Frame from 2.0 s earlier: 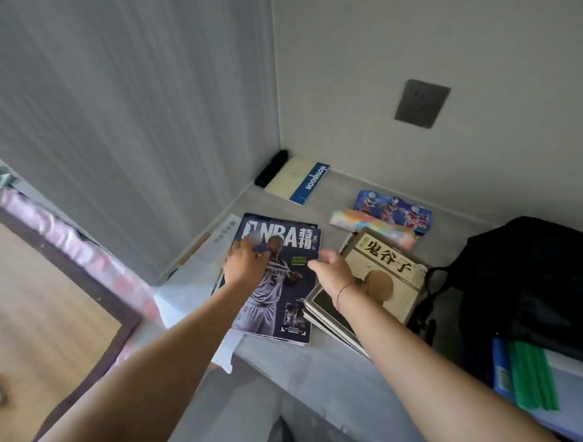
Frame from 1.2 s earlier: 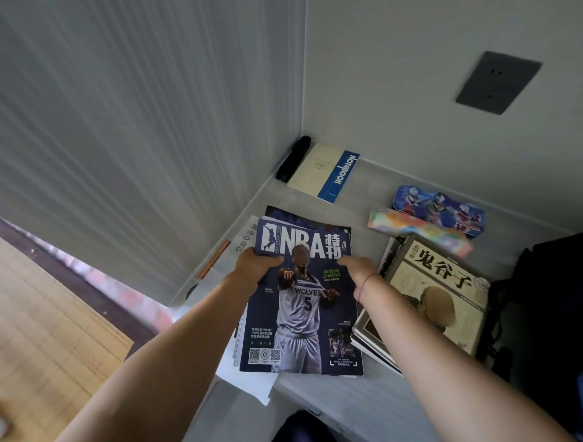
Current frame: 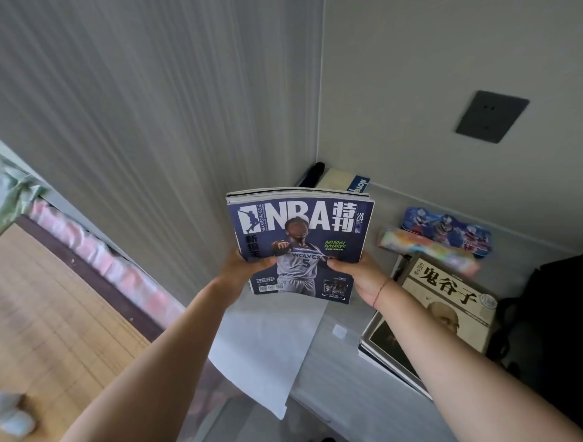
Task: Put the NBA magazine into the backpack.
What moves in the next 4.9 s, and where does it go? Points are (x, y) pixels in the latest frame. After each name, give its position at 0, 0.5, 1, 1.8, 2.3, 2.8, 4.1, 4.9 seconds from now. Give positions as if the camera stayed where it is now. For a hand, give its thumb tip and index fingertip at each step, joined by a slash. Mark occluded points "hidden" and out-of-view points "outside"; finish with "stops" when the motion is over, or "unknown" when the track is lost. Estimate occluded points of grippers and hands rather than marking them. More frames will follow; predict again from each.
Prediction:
stack of NBA magazines: (300, 246) (303, 247) (350, 240) outside outside outside outside outside
black backpack: (551, 333) (551, 333) (551, 333) (551, 333) (551, 333) (551, 333) outside outside
left hand: (276, 262)/(271, 243) (278, 264)/(273, 250) (319, 226)/(316, 228) outside outside outside outside outside
right hand: (326, 265)/(327, 249) (330, 272)/(331, 257) (388, 238)/(385, 231) outside outside outside outside outside

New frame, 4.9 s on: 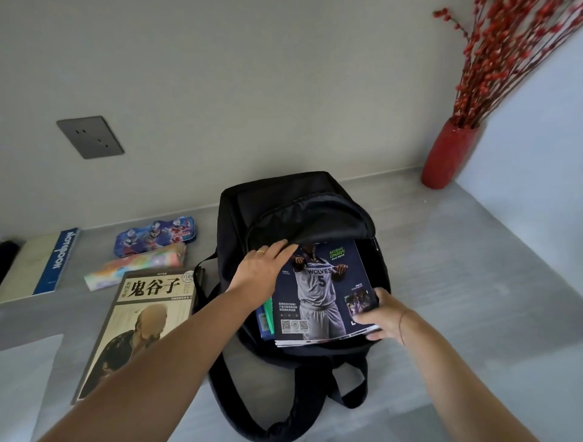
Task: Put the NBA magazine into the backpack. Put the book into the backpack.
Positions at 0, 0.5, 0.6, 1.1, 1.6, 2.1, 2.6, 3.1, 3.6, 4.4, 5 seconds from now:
stack of NBA magazines: (317, 284) (312, 267) (310, 264) (320, 272) stops
stack of books with beige cover: (141, 328) (141, 328) (141, 328) (141, 328) (156, 335) (161, 332) (161, 331) (124, 326) (113, 309) (106, 309) (289, 289)
black backpack: (301, 255) (303, 260) (303, 259) (312, 259) (291, 267) stops
left hand: (269, 271)/(294, 235) (259, 281)/(302, 243) (259, 279)/(302, 241) (255, 293)/(265, 250) (125, 340)/(110, 316) (126, 327)/(118, 327) (132, 316)/(135, 328) (74, 329)/(84, 307) (70, 336)/(73, 297) (53, 314)/(75, 303) (238, 250)/(254, 276)
right hand: (351, 319)/(357, 302) (340, 275)/(346, 259) (340, 269)/(347, 256) (297, 283)/(299, 264) (162, 345)/(170, 331) (175, 323)/(205, 306) (172, 324)/(201, 302) (135, 311)/(144, 293) (126, 310)/(118, 290) (122, 318)/(141, 295) (315, 293)/(312, 271)

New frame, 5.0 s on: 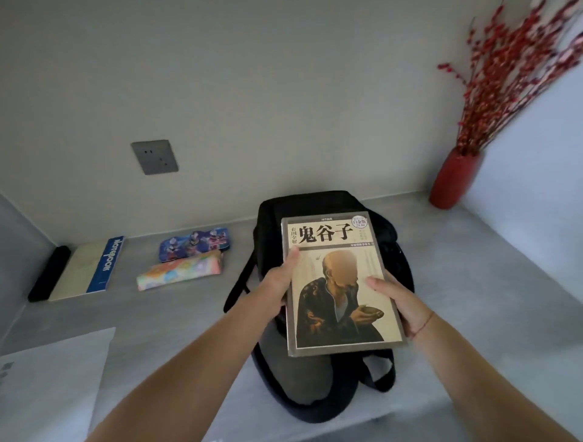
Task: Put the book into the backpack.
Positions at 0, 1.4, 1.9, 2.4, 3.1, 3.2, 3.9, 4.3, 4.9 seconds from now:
stack of books with beige cover: (339, 281) (383, 301) (363, 269) (356, 260) (350, 262) (350, 262) (380, 257) stops
black backpack: (328, 260) (347, 257) (345, 264) (346, 264) (344, 265) (343, 266) (343, 268) (340, 271) (340, 272)
left hand: (298, 246)/(307, 270) (318, 233)/(318, 240) (339, 244)/(337, 229) (340, 243)/(340, 226) (332, 250)/(341, 233) (334, 254)/(339, 238) (315, 290)/(295, 285) (308, 304)/(279, 298) (315, 264)/(316, 266)
right hand: (364, 281)/(357, 267) (406, 291)/(393, 299) (379, 255)/(377, 268) (373, 251)/(376, 243) (360, 237)/(364, 228) (360, 246)/(365, 240) (334, 330)/(358, 334) (327, 354)/(316, 352) (395, 223)/(409, 205)

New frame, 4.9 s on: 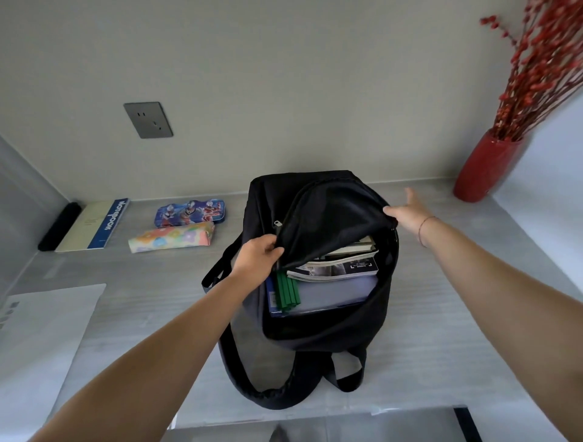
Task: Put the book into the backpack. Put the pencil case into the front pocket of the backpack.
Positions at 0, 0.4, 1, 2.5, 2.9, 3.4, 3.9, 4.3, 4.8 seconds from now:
floral pencil case: (171, 237) (171, 237) (171, 237) (160, 220) (208, 208) (344, 234) (359, 255) (336, 250) (320, 227)
left hand: (281, 247)/(282, 249) (267, 269)/(280, 269) (264, 304)/(276, 311) (144, 218)/(143, 215) (186, 194)/(187, 186) (292, 211)/(302, 212) (306, 218)/(303, 215) (308, 186)/(306, 188) (284, 221)/(283, 217)
right hand: (381, 211)/(404, 191) (377, 235)/(370, 227) (384, 301)/(356, 300) (189, 220)/(196, 217) (236, 193)/(226, 192) (341, 226)/(340, 230) (355, 243)/(353, 247) (333, 238)/(330, 242) (307, 237)/(310, 245)

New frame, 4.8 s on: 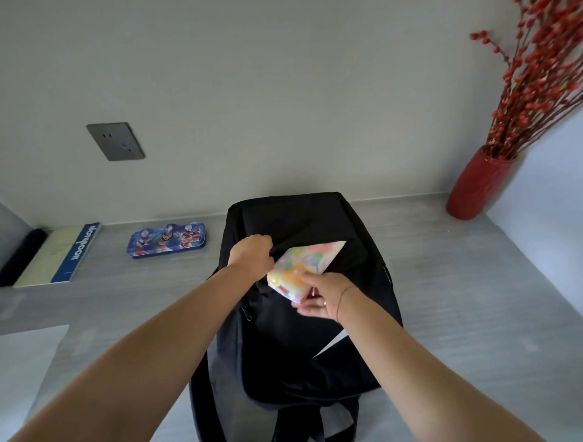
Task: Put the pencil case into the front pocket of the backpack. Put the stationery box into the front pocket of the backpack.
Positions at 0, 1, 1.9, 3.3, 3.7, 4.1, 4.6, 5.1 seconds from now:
floral pencil case: (305, 264) (298, 237) (296, 231) hidden hidden hidden hidden hidden
black backpack: (305, 292) (311, 294) (317, 295) (308, 296) (312, 296) (331, 280) stops
left hand: (266, 254)/(266, 248) (267, 254)/(244, 240) (262, 268)/(262, 250) (270, 244)/(269, 241) (274, 245)/(268, 240) (201, 243)/(194, 235) (138, 252)/(113, 247) (132, 239)/(129, 251)
right hand: (292, 275)/(295, 282) (279, 240)/(279, 246) (286, 235)/(292, 236) (316, 213)/(295, 225) (299, 219)/(290, 228) (199, 256)/(199, 258) (178, 249)/(198, 229) (174, 229)/(179, 223)

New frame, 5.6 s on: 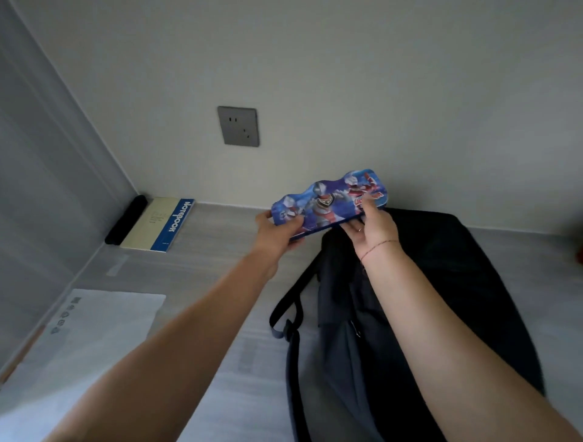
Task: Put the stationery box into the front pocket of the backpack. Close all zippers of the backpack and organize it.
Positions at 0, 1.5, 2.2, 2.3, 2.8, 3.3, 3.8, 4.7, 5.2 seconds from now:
blue cartoon stationery box: (328, 203) (446, 306) (444, 284) (446, 284) (478, 281) (473, 287) (473, 287) hidden hidden
black backpack: (424, 319) (404, 322) (403, 322) (404, 320) (407, 321) (405, 321) (411, 324) (398, 322) (393, 320)
left hand: (301, 217)/(280, 213) (398, 272)/(398, 267) (392, 277)/(392, 276) (393, 276)/(394, 275) (392, 277)/(392, 276) (376, 284)/(366, 260) (378, 282)/(383, 285) (387, 291)/(379, 283) (455, 280)/(447, 279)
right hand: (358, 195)/(354, 196) (439, 317)/(431, 309) (427, 283)/(432, 284) (428, 292)/(429, 284) (415, 272)/(405, 261) (413, 295)/(401, 284) (392, 290)/(389, 272) (506, 274)/(505, 277) (509, 271)/(509, 277)

